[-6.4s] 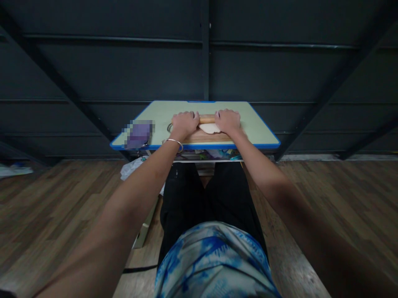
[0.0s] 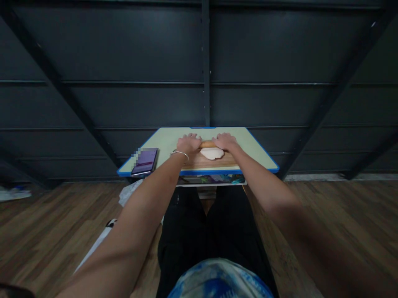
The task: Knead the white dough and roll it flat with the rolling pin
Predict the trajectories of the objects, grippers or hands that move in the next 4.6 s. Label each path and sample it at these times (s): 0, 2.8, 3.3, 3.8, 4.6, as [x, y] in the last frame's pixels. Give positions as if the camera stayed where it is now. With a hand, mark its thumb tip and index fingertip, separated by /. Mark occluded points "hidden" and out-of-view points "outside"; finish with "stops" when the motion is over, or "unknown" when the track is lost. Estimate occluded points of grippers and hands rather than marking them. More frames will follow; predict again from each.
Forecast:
left hand: [200, 139]/[199, 139] [200, 139]/[197, 135] [199, 146]/[197, 141] [197, 148]/[197, 145] [196, 145]/[194, 146]

